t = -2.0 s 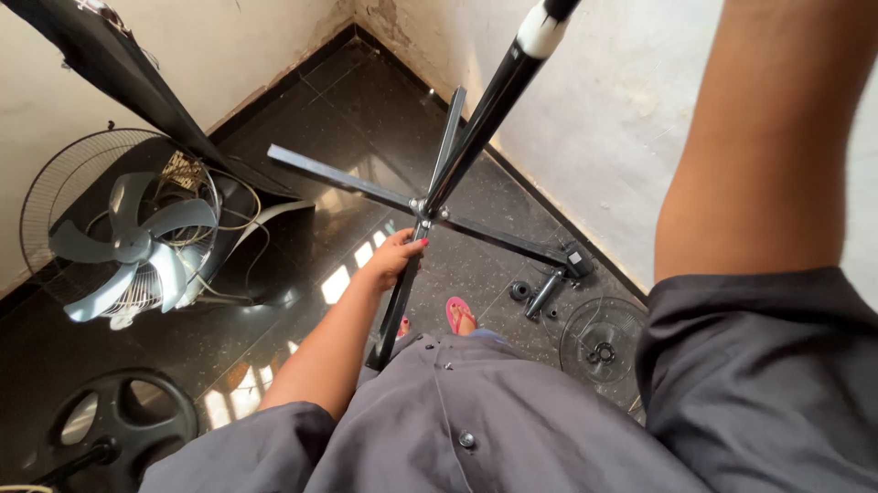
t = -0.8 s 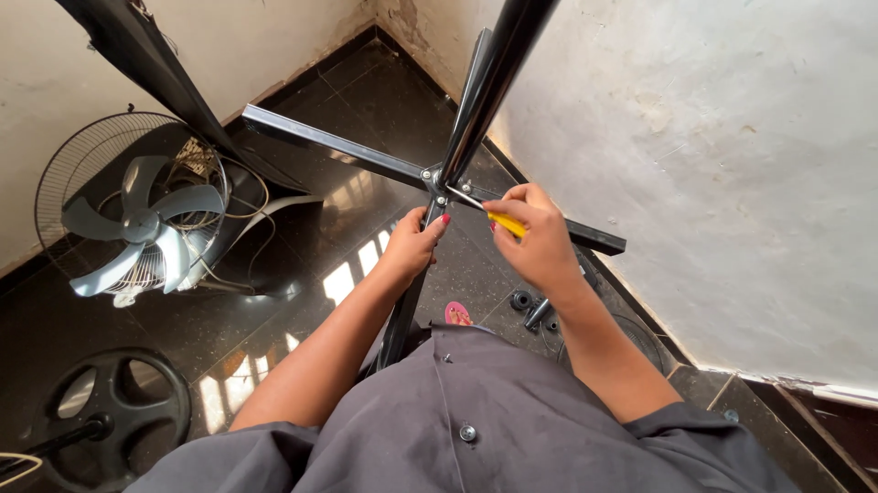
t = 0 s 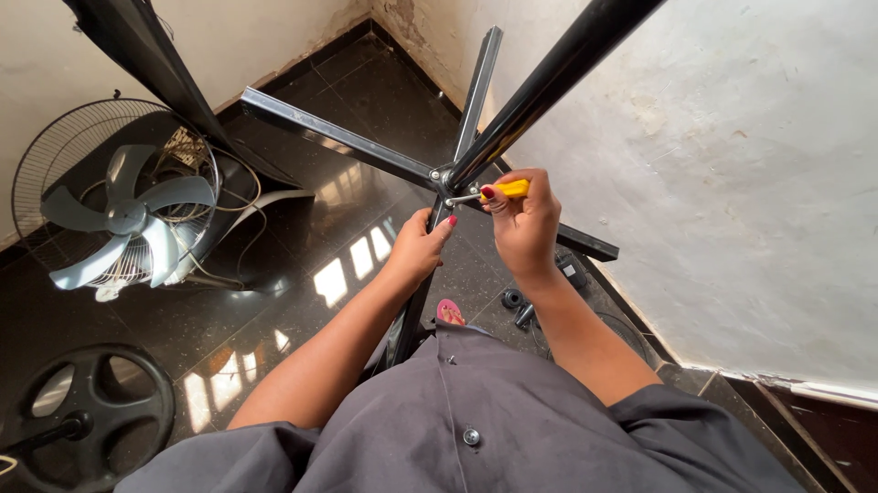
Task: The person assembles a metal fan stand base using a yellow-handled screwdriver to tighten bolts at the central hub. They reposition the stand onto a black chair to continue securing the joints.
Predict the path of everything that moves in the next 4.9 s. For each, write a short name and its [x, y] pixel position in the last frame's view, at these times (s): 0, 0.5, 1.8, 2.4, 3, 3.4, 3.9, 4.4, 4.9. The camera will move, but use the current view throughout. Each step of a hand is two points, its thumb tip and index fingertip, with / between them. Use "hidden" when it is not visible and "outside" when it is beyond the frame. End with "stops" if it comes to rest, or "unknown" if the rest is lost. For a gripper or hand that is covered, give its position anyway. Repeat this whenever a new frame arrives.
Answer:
yellow-handled screwdriver: [491, 193] [491, 194] [486, 199] [482, 199] [472, 190] [484, 188] [486, 189] [486, 187] [475, 191]
right hand: [485, 189]/[502, 182] [485, 186]/[504, 183] [486, 207]/[493, 194] [484, 194]/[502, 180] [484, 197]/[467, 169] [476, 187]/[492, 172] [475, 188]/[496, 173] [477, 185]/[497, 169] [482, 196]/[475, 179]

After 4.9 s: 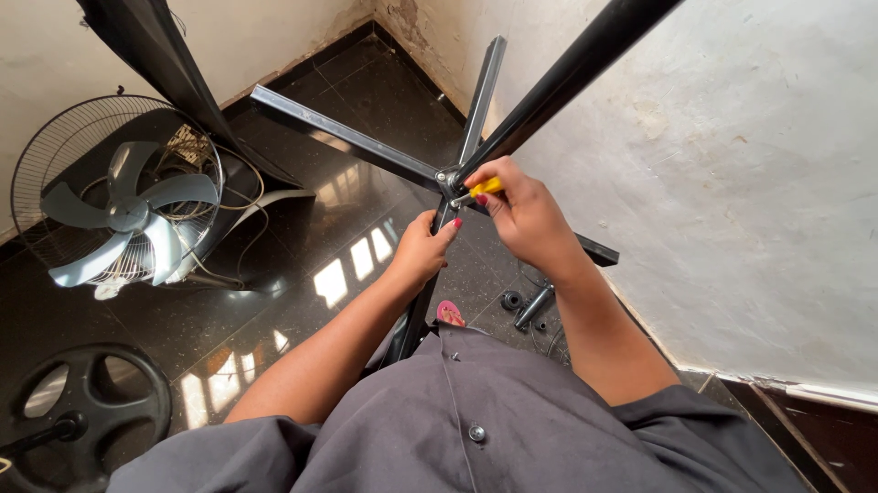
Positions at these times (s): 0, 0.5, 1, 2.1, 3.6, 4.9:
right hand: [484, 196]/[477, 179] [472, 199]/[479, 184] [488, 194]/[481, 181] [497, 186]/[491, 166] [512, 209]/[497, 207] [484, 201]/[488, 192]

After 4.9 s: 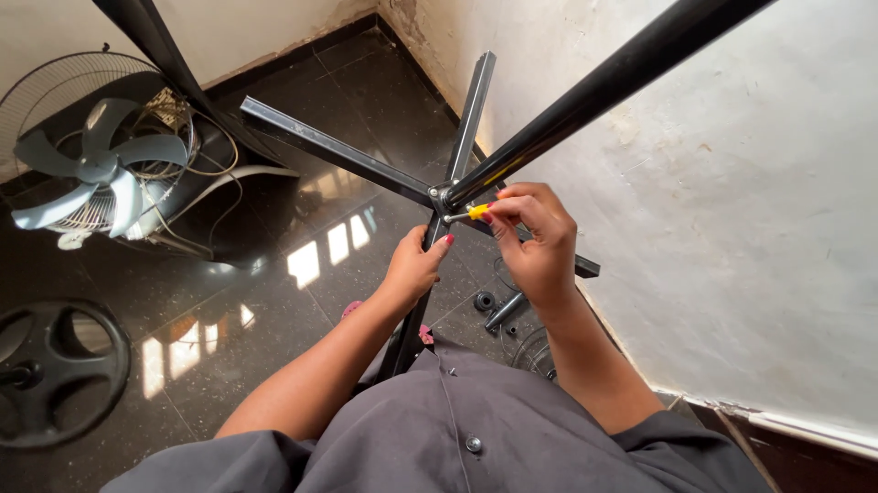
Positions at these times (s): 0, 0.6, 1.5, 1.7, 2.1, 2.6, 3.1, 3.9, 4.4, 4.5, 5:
right hand: [487, 212]/[492, 204] [484, 223]/[481, 200] [494, 216]/[489, 204] [509, 227]/[485, 215] [477, 219]/[479, 203] [488, 213]/[482, 191] [488, 211]/[476, 196] [470, 217]/[473, 202] [476, 209]/[477, 187] [474, 211]/[473, 194] [484, 215]/[467, 215]

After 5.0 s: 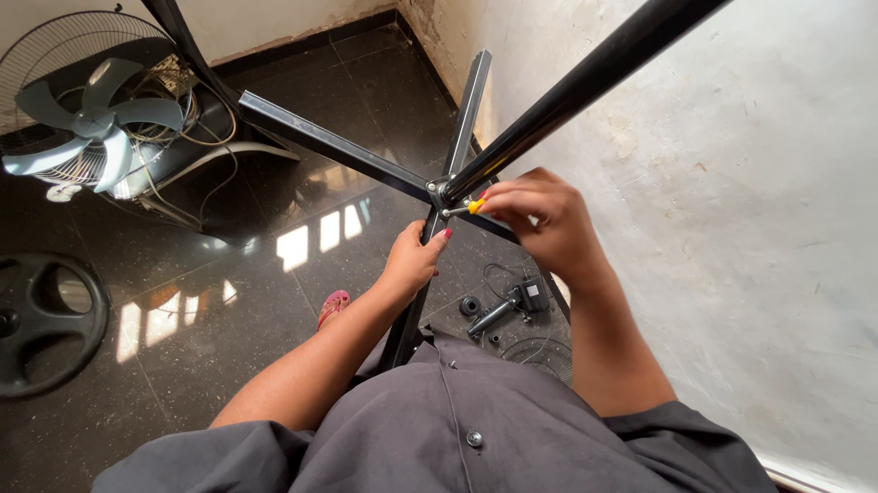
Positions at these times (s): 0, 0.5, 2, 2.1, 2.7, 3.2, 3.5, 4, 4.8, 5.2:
black metal fan stand with cross base: [446, 192] [444, 190] [441, 189] [440, 189] [405, 180] [320, 214] [241, 251] [111, 277] [23, 245] [22, 227]
yellow-handled screwdriver: [473, 207] [479, 209] [472, 205] [473, 204] [494, 203] [448, 227] [399, 238] [264, 225] [265, 171] [227, 195]
left hand: [451, 232]/[441, 231] [450, 230]/[439, 231] [446, 230]/[437, 230] [447, 229]/[437, 229] [412, 216]/[406, 221] [336, 240]/[339, 245] [266, 273]/[272, 281] [141, 297]/[151, 307] [48, 269]/[59, 272] [47, 249]/[56, 252]
right hand: [497, 208]/[482, 207] [499, 208]/[481, 190] [482, 212]/[469, 194] [483, 212]/[473, 191] [514, 201]/[514, 178] [467, 214]/[458, 191] [415, 225]/[399, 203] [264, 176]/[249, 173] [246, 147]/[246, 148] [209, 168]/[220, 168]

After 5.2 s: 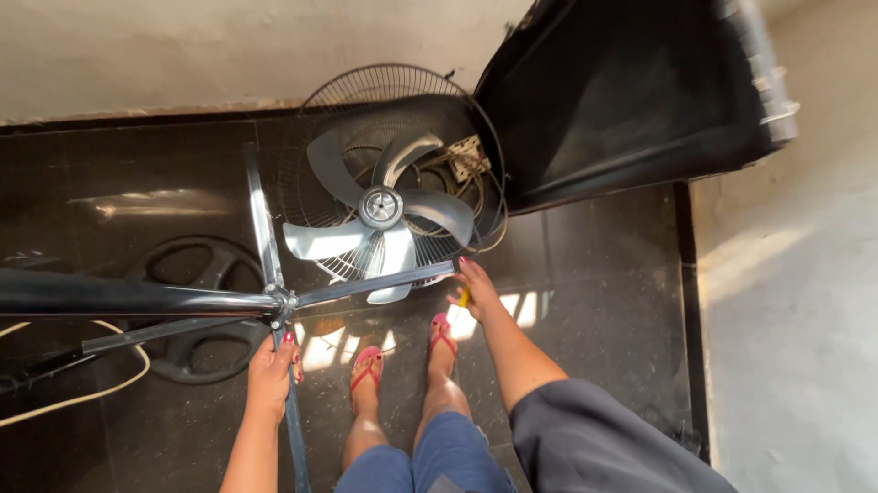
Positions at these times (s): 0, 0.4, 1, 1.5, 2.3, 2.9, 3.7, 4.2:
black metal fan stand with cross base: [277, 303] [277, 303] [307, 300] [441, 399] [558, 402] [552, 332] [534, 318] [527, 321]
yellow-handled screwdriver: [464, 299] [457, 299] [478, 386] outside outside [550, 413] [553, 401] [555, 393]
grey fan blade with wire grille: [381, 207] [398, 213] [439, 289] [586, 451] [638, 461] [602, 366] [608, 366] [643, 348]
left hand: [291, 340]/[297, 343] [286, 337]/[290, 336] [302, 343]/[303, 352] [422, 440]/[418, 443] [539, 424]/[536, 426] [538, 347]/[533, 350] [522, 332]/[517, 335] [517, 336]/[513, 337]
right hand: [461, 264]/[465, 258] [458, 271]/[464, 254] [487, 358]/[494, 336] outside outside [569, 411]/[575, 407] [577, 389]/[577, 402] [571, 378]/[571, 376]

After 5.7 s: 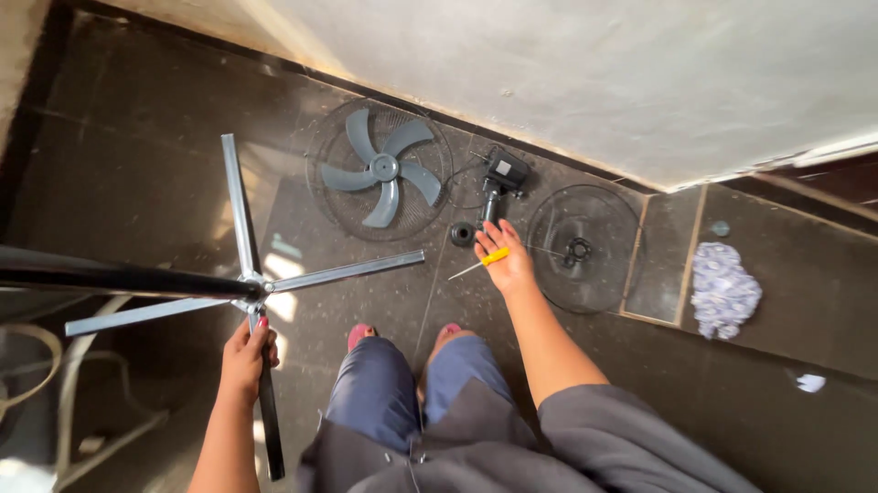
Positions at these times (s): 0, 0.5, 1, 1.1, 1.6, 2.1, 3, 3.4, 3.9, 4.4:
black metal fan stand with cross base: [252, 290] [207, 417] outside outside outside outside outside outside outside outside
yellow-handled screwdriver: [481, 262] [568, 282] [430, 273] [389, 287] [145, 395] [15, 412] outside outside outside outside
black chair: [27, 349] [27, 349] [27, 349] [27, 349] [27, 349] [27, 349] outside outside outside [87, 213]
left hand: [265, 323]/[270, 329] [237, 459]/[251, 463] outside outside outside outside outside outside outside outside
right hand: [508, 229]/[504, 221] [602, 235]/[591, 223] [431, 214]/[414, 207] [381, 228]/[365, 223] [100, 343]/[84, 340] outside outside outside outside outside

